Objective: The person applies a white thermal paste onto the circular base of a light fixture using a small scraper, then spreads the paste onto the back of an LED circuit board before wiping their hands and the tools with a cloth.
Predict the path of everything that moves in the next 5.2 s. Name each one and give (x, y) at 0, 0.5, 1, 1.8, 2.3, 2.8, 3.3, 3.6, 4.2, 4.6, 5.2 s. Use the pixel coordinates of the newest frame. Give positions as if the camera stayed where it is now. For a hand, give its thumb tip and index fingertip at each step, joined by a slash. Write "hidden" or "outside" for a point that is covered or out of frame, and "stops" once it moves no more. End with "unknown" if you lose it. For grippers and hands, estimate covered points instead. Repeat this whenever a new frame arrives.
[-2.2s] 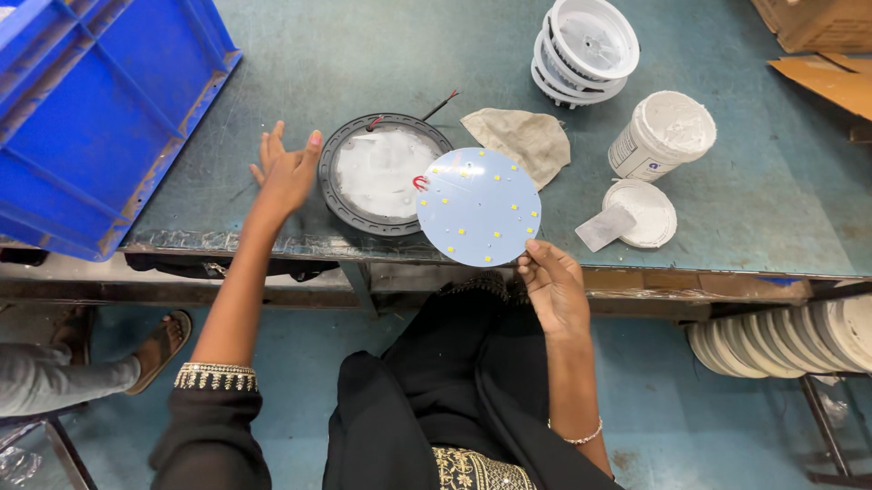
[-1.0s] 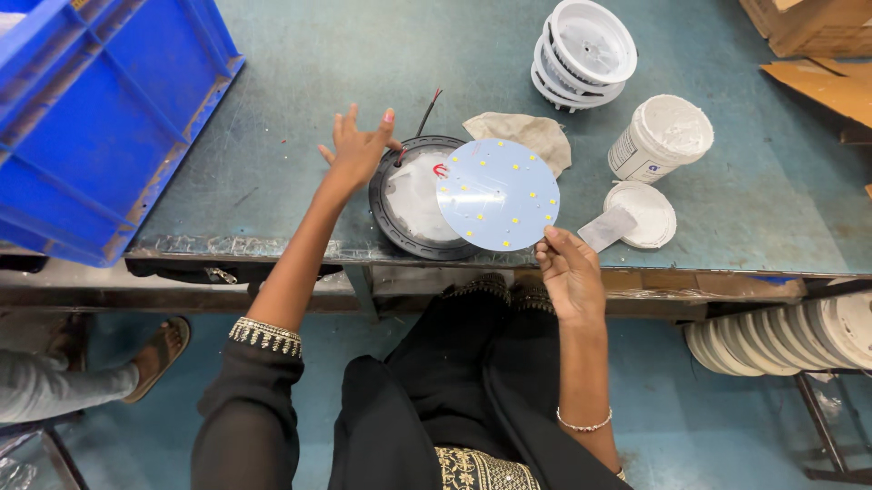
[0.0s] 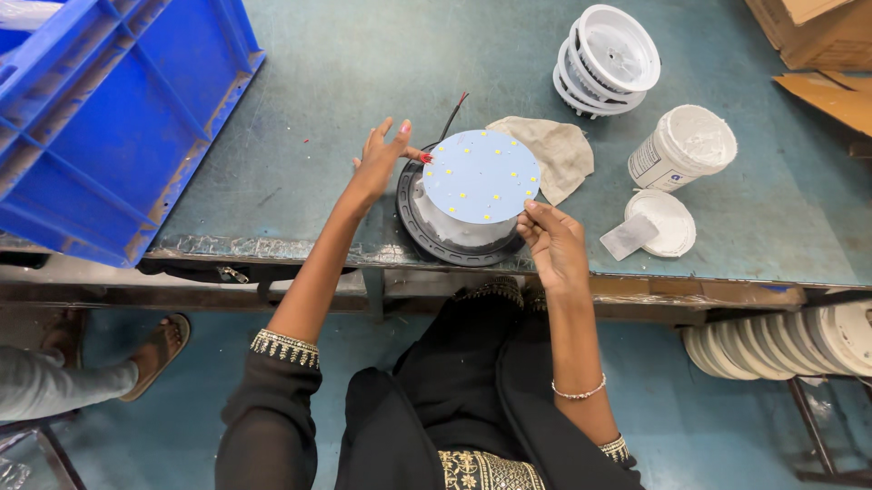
round LED circuit board: (481, 177) (482, 184) (473, 194) (468, 202) (459, 202) (456, 199) (437, 202) stops
left hand: (406, 127)/(424, 157) (410, 131)/(423, 157) (423, 136)/(432, 156) (348, 126)/(377, 116) (303, 165)/(349, 130) (240, 183)/(302, 135) (236, 198)/(297, 156) (238, 198)/(300, 159) (245, 200)/(305, 163) (239, 203)/(302, 167) (243, 208)/(302, 173)
right hand: (533, 204)/(525, 205) (531, 214)/(523, 215) (521, 233)/(510, 232) (502, 254)/(490, 247) (498, 230)/(507, 252) (505, 212)/(494, 221) (447, 163)/(448, 121) (423, 176)/(428, 129) (420, 213)/(422, 152) (405, 234)/(409, 169) (516, 190)/(556, 122)

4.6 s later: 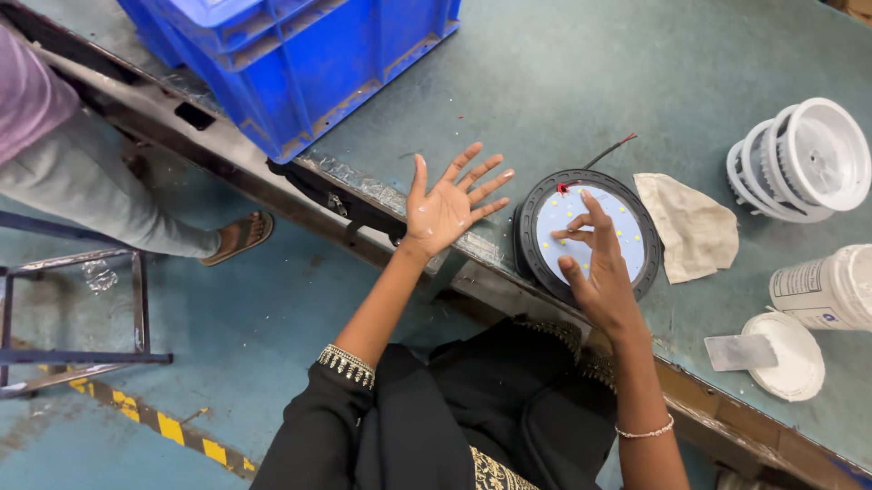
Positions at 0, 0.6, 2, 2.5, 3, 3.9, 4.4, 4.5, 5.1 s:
right hand: (557, 258)/(586, 196) (678, 264)/(772, 219) (648, 312)/(694, 248) (657, 310)/(676, 250) (641, 313)/(621, 279) (624, 309)/(615, 253) (628, 308)/(652, 241) (627, 306)/(652, 240) (568, 274)/(642, 220)

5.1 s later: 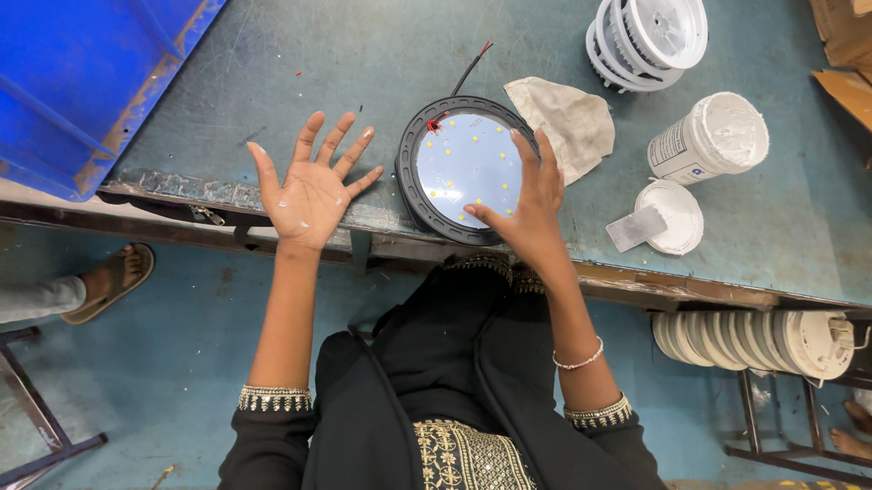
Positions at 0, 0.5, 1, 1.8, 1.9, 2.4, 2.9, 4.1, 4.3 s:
left hand: (247, 148)/(323, 116) (247, 146)/(323, 114) (259, 153)/(310, 94) (226, 150)/(280, 85) (218, 151)/(275, 86) (222, 162)/(286, 98) (228, 157)/(297, 100) (764, 88)/(758, 12) (760, 78)/(739, 5)
right hand: (465, 212)/(516, 134) (652, 155)/(599, 104) (731, 247)/(701, 179) (726, 262)/(711, 205) (722, 261)/(708, 205) (706, 257)/(684, 221) (709, 264)/(679, 219) outside outside

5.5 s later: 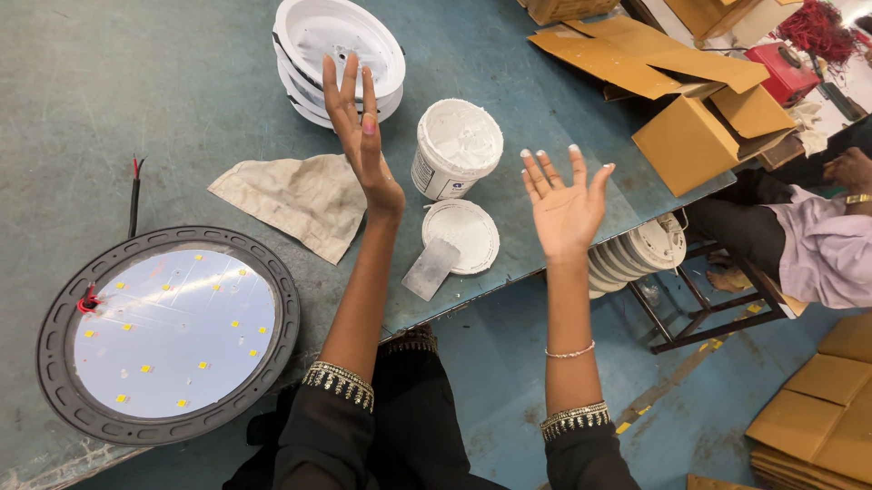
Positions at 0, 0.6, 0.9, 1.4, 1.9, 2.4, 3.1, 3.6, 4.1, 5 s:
left hand: (370, 124)/(328, 67) (354, 128)/(321, 80) (350, 128)/(319, 88) (341, 127)/(318, 95) (342, 127)/(317, 95) (338, 128)/(310, 95) (337, 127)/(321, 98) (335, 129)/(320, 100) (332, 130)/(322, 103) (326, 133)/(322, 108)
right hand: (613, 166)/(571, 144) (604, 200)/(549, 177) (571, 234)/(511, 225) (534, 235)/(530, 198) (528, 236)/(526, 199) (577, 230)/(546, 203) (526, 260)/(549, 216) (520, 265)/(543, 228) (565, 262)/(561, 225) (483, 285)/(513, 239)

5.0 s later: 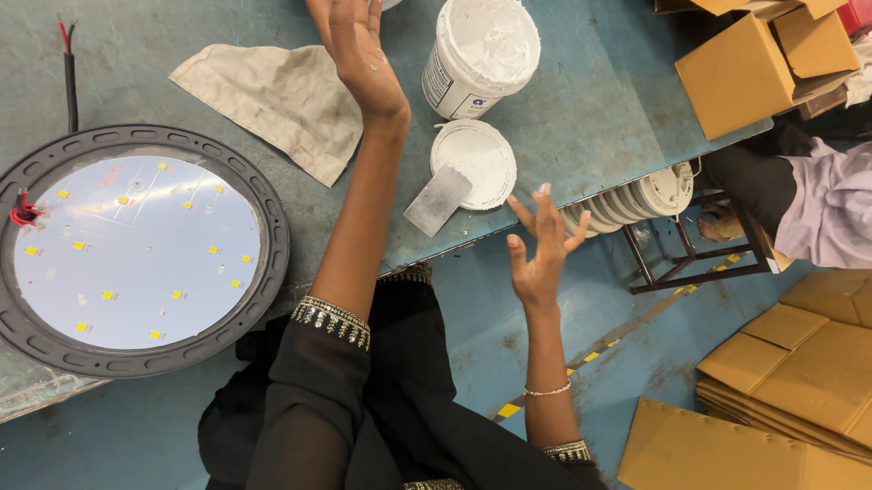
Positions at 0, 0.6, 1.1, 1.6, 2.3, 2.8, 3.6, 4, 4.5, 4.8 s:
left hand: (340, 10)/outside outside (291, 24)/outside (420, 133)/(416, 45) (425, 123)/(416, 52) (422, 119)/(414, 51) (434, 122)/(422, 56) (448, 125)/(430, 58) (462, 133)/(438, 58) (466, 135)/(443, 59)
right hand: (507, 234)/(550, 185) (608, 165)/(624, 129) (603, 165)/(620, 133) (599, 165)/(616, 135) (598, 171)/(614, 140) (597, 170)/(611, 141) (595, 173)/(606, 144) (593, 174)/(603, 144) stops

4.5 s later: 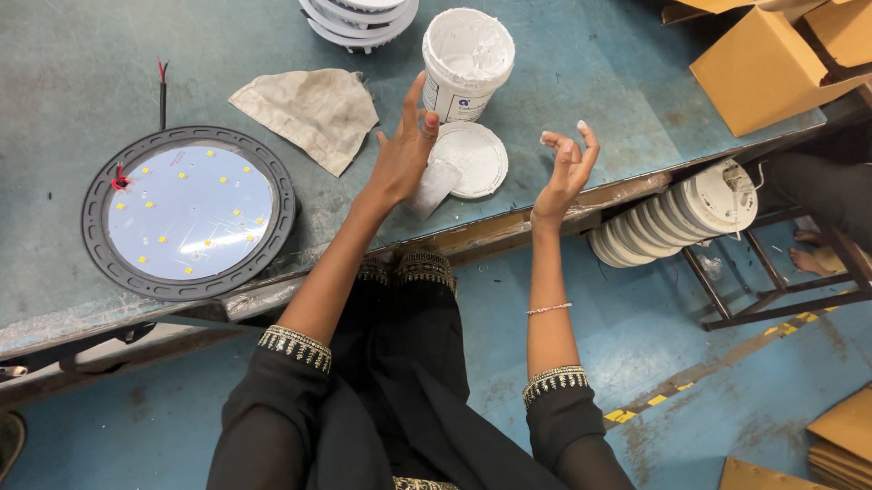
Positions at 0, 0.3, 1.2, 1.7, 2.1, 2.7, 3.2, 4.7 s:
left hand: (428, 118)/(418, 76) (433, 120)/(421, 75) (291, 133)/(357, 91) (274, 156)/(356, 114) (268, 165)/(345, 119) (270, 159)/(342, 118) (277, 160)/(350, 119) outside/(5, 165)
right hand: (569, 144)/(577, 122) (568, 144)/(576, 123) (569, 147)/(576, 127) (612, 153)/(596, 117) (623, 221)/(595, 167) (619, 246)/(589, 182) (632, 262)/(594, 205) (531, 232)/(484, 205)

